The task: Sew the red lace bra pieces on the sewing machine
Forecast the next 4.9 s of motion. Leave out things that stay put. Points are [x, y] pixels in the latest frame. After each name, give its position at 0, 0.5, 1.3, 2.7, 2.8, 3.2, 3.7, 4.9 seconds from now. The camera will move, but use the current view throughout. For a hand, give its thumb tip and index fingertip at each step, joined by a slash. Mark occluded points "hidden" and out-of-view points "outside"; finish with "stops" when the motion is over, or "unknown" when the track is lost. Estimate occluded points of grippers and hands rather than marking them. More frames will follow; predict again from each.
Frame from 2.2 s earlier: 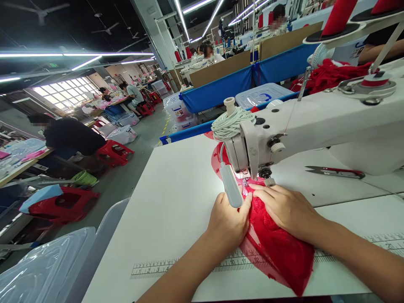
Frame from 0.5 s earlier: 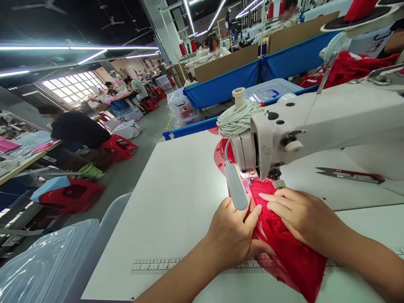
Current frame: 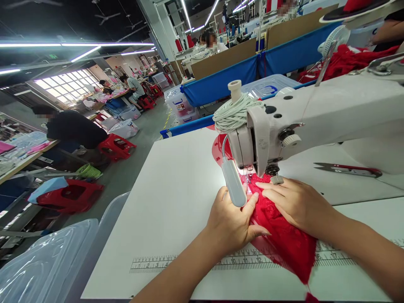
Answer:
red lace bra piece: [283, 231] [282, 230] [280, 225] [275, 218] [275, 218] [274, 218] [274, 219] [264, 192]
left hand: [273, 237]/[256, 194] [277, 242]/[257, 208] [278, 251]/[257, 203] [265, 227]/[254, 194] [264, 226]/[254, 192] [267, 231]/[254, 200] [271, 244]/[254, 198] [248, 203]/[251, 206]
right hand: [279, 196]/[264, 197] [280, 205]/[268, 211] [277, 200]/[270, 208] [275, 198]/[261, 200] [274, 198]/[262, 199] [282, 199]/[260, 200] [283, 201]/[262, 201] [274, 209]/[273, 210]

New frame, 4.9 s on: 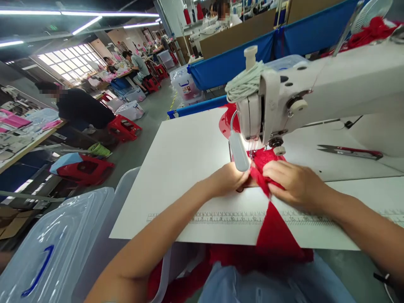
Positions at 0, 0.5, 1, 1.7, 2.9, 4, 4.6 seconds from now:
left hand: [249, 174]/[250, 177] [257, 160]/[252, 169] [255, 161]/[243, 167] [252, 181]/[248, 182] [270, 205]/[256, 181] [268, 201]/[258, 171] [264, 192]/[254, 171]
right hand: [272, 179]/[271, 181] [271, 170]/[273, 166] unknown

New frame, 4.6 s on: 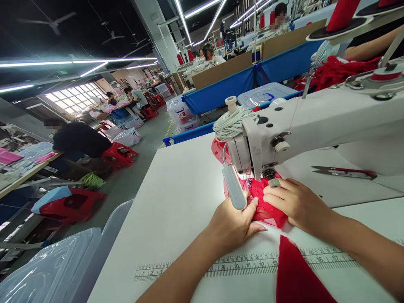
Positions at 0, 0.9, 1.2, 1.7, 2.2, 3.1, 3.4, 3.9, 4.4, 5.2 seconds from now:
red lace bra piece: [263, 204] [263, 203] [262, 202] [260, 201] [262, 205] [262, 203] [261, 203] [261, 201] [262, 200] [261, 190]
left hand: [269, 230]/[255, 201] [271, 237]/[255, 202] [268, 233]/[255, 198] [267, 222]/[254, 207] [280, 249]/[259, 206] [268, 229]/[254, 198] [268, 232]/[252, 201] [274, 239]/[256, 201] [275, 236]/[257, 197] [249, 202]/[254, 201]
right hand: [290, 202]/[273, 206] [285, 197]/[272, 205] [288, 198]/[271, 204] [287, 200]/[272, 208] [288, 202]/[274, 209] [288, 203]/[270, 209] [286, 202]/[269, 212] [292, 204]/[273, 210] [291, 199]/[272, 207] [268, 192]/[268, 201]

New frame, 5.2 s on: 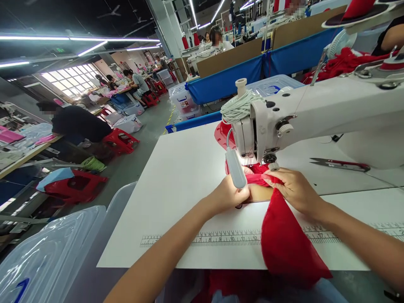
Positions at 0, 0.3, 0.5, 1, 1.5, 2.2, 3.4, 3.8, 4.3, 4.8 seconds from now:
left hand: [247, 185]/[252, 185] [254, 182]/[251, 187] [249, 175]/[253, 183] unknown
right hand: [266, 176]/[264, 186] [274, 178]/[267, 182] [289, 173]/[276, 173] [271, 177]/[266, 180] [272, 182]/[263, 180] [281, 187]/[268, 187] unknown

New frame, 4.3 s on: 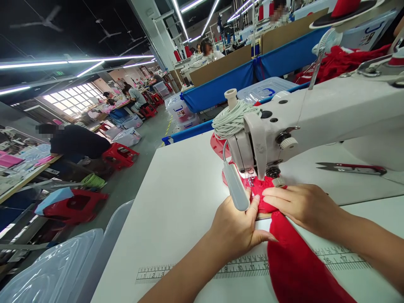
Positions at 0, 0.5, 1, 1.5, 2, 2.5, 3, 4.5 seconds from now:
left hand: [279, 241]/[256, 197] [281, 244]/[256, 198] [275, 230]/[255, 193] [248, 198]/[260, 200] [255, 198]/[255, 209] [253, 207]/[254, 218] [286, 250]/[263, 209] [287, 244]/[259, 199]
right hand: [283, 199]/[269, 202] [286, 198]/[273, 205] [278, 200]/[268, 200] [272, 198]/[269, 205] [281, 192]/[272, 193] [280, 201]/[267, 204] [282, 203]/[272, 209] [273, 202]/[265, 202]

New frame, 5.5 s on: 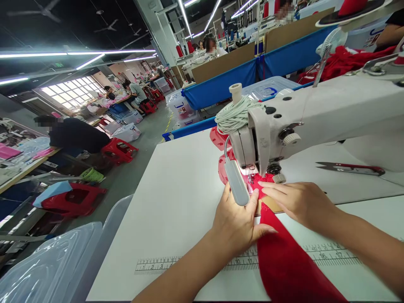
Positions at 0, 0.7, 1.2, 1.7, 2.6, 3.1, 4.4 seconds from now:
red lace bra piece: [258, 183] [257, 183] [256, 181] [254, 181] [250, 181] stops
red triangular bra piece: [289, 261] [288, 256] [288, 255] [285, 252] [277, 252] [273, 248] hidden
left hand: [283, 236]/[257, 191] [289, 241]/[259, 193] [282, 232]/[255, 188] [288, 240]/[258, 193] [241, 207]/[253, 196] [239, 204]/[254, 203] unknown

